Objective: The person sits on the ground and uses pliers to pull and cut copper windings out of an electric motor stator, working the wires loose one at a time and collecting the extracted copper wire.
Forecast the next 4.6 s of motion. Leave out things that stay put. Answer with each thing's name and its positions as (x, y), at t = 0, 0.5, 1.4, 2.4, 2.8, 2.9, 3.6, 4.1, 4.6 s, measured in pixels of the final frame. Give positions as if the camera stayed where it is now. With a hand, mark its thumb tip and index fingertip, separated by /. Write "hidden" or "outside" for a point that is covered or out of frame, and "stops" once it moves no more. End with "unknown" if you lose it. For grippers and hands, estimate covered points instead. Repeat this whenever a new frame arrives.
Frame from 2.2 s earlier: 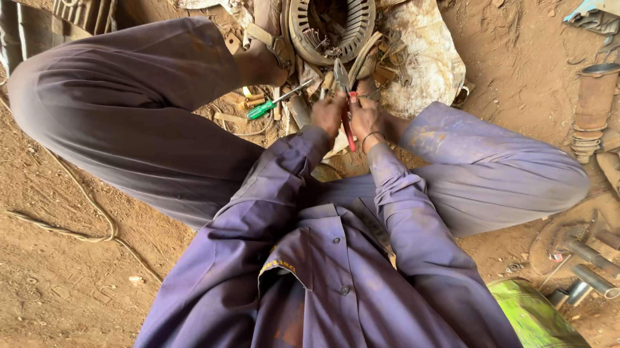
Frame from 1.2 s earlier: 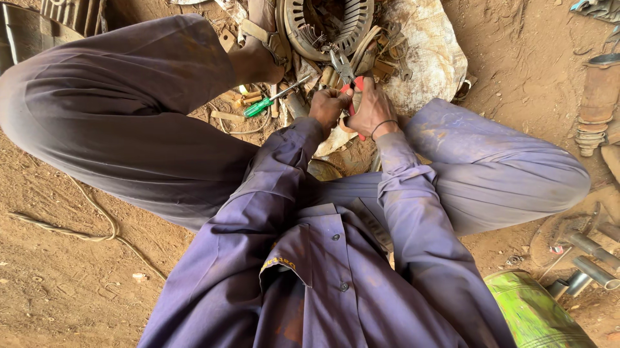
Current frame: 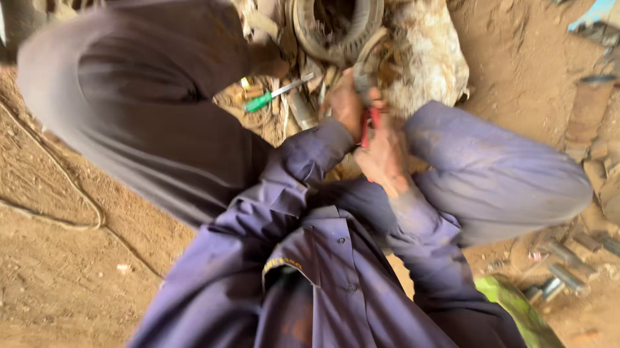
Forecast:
red-handled pliers: (367, 108) (358, 125) (383, 117) (383, 113) (382, 113) (381, 112) (352, 111) (328, 98) (325, 91)
left hand: (344, 69)/(365, 79) (336, 57)/(350, 64) (327, 46)/(337, 54) (337, 56)/(339, 57) (326, 44)/(333, 57) (327, 45)/(330, 58) (310, 57)/(318, 73) (323, 77)/(317, 90) (320, 70)/(312, 85)
right hand: (360, 140)/(377, 94) (363, 160)/(375, 139) (373, 137)/(391, 129) (373, 133)/(392, 125) (373, 135)/(389, 121) (373, 135)/(390, 122) (355, 114)/(347, 116) (338, 98)/(328, 104) (334, 89)/(321, 100)

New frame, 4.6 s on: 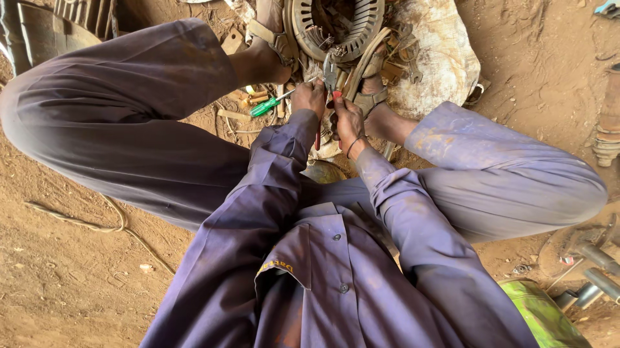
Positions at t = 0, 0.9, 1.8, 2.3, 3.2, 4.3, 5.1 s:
red-handled pliers: (329, 94) (338, 92) (356, 142) (360, 127) (354, 117) (334, 92) (330, 88)
bunch of copper wire: hidden hidden (281, 61) (294, 58) (319, 52) (317, 75) (313, 74)
left hand: (323, 73)/(317, 88) (327, 59)/(344, 75) (295, 57)/(302, 61) (333, 42)/(338, 60) (331, 65)/(333, 58) (321, 67)/(314, 82) (325, 71)/(316, 86)
right hand: (338, 91)/(326, 103) (333, 122)/(344, 107) (344, 159)/(358, 142) (350, 147)/(369, 145) (347, 137)/(357, 132) (336, 92)/(334, 103) (329, 83)/(321, 93)

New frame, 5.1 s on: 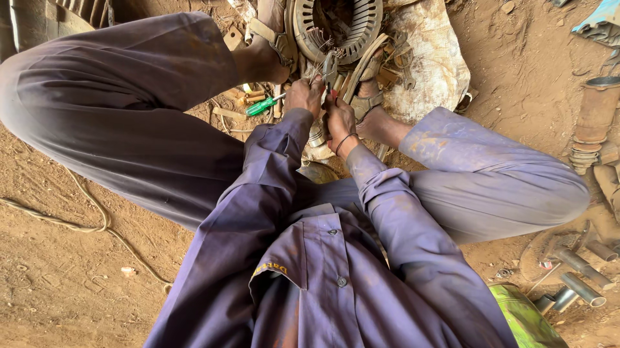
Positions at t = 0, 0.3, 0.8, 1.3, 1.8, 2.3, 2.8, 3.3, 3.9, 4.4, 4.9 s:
red-handled pliers: (327, 91) (328, 88) (334, 89) (330, 92) (333, 104) (332, 112) (329, 125) (331, 97) stops
left hand: (323, 75)/(313, 89) (322, 72)/(317, 85) (325, 75)/(326, 85) (323, 79)/(328, 82) (334, 69)/(339, 88) (330, 45)/(329, 64) (342, 50)/(343, 59) (335, 58)/(337, 74) (327, 60)/(332, 71) (336, 63)/(339, 71) (328, 61)/(336, 68)
right hand: (327, 86)/(318, 95) (328, 90)/(319, 95) (326, 113)/(330, 101) (320, 104)/(334, 98) (330, 116)/(346, 104) (324, 122)/(341, 115) (324, 124)/(333, 128) (366, 83)/(362, 80) (329, 64)/(334, 75) (336, 65)/(342, 74) (335, 60)/(341, 63)

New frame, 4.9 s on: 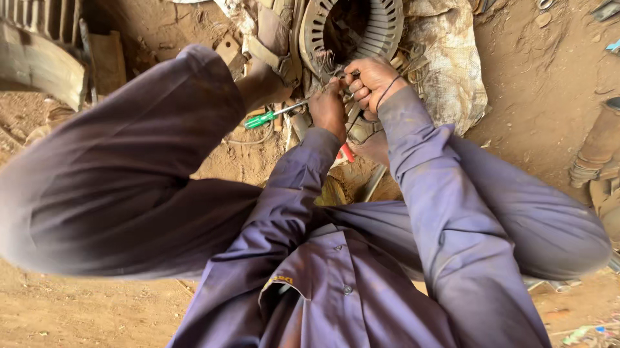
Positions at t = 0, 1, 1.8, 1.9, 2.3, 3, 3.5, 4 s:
round slotted motor stator: (351, 31) (351, 38) (370, 24) (369, 27) (368, 22) (371, 25) (368, 34) (369, 30)
bunch of copper wire: hidden (217, 180) (272, 329) (283, 331) (293, 275) (275, 300) (292, 279) (287, 267)
left hand: (335, 75)/(343, 83) (278, 152)/(300, 162) (371, 308)/(388, 288) (381, 315)/(393, 289) (376, 266)/(391, 248) (357, 278)/(369, 267) (373, 272)/(382, 254) (365, 254)/(371, 245)
right hand: (343, 74)/(349, 80) (340, 59)/(355, 78) (383, 36)/(400, 55) (383, 35)/(397, 50) (368, 46)/(382, 58) (366, 44)/(379, 64) (356, 51)/(368, 61) (357, 51)/(362, 67)

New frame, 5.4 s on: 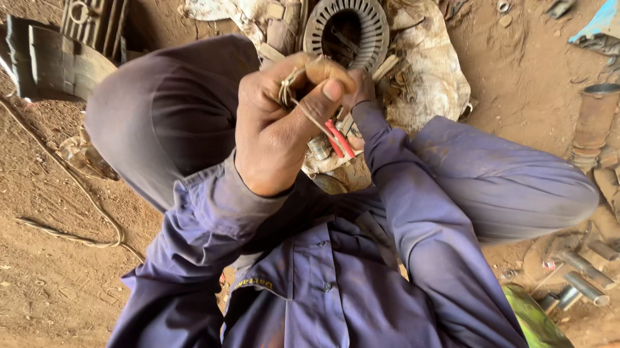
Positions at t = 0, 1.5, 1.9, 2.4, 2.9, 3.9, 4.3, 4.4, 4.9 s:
red-handled pliers: (333, 132) (335, 130) (346, 147) (351, 145) (345, 136) (344, 126) (341, 104) (338, 106) outside
bunch of copper wire: (290, 91) (275, 68) (296, 60) (294, 58) (297, 66) (314, 90) hidden hidden hidden
left hand: (338, 88)/(349, 91) (315, 63)/(323, 77) (329, 62)/(336, 70) (323, 65)/(328, 71) (328, 67)/(330, 76) (343, 83)/(332, 93) (360, 88)/(357, 97) (360, 93)/(359, 101) (408, 134)/(414, 137)
right hand: (333, 83)/(340, 87) (326, 131)/(332, 131) (320, 132)/(333, 130) (318, 123)/(337, 126) (307, 110)/(322, 116) (317, 109)/(331, 109) (331, 117)/(341, 114) (328, 118)/(337, 114) (387, 182)/(399, 171)

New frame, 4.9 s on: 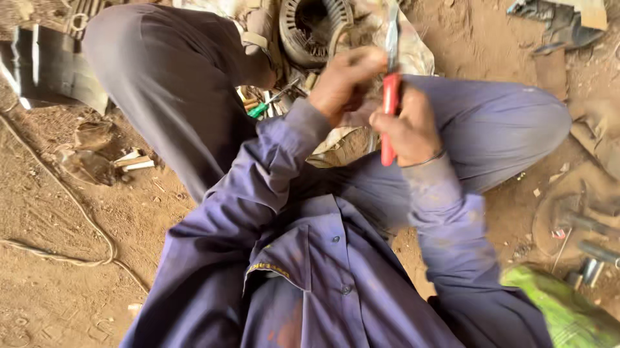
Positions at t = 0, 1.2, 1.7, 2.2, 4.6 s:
red-handled pliers: (391, 82) (338, 130) (362, 124) (393, 98) (379, 94)
bunch of copper wire: hidden (305, 36) (304, 27) (351, 104) (328, 85)
left hand: (381, 54)/(389, 64) (315, 25)/(323, 42) (308, 27)/(320, 38) (351, 115)/(346, 108) (320, 39)/(325, 23)
right hand: (374, 117)/(382, 107) (341, 147)/(326, 136) (348, 135)/(346, 127) (369, 97)/(379, 88) (364, 95)/(364, 91)

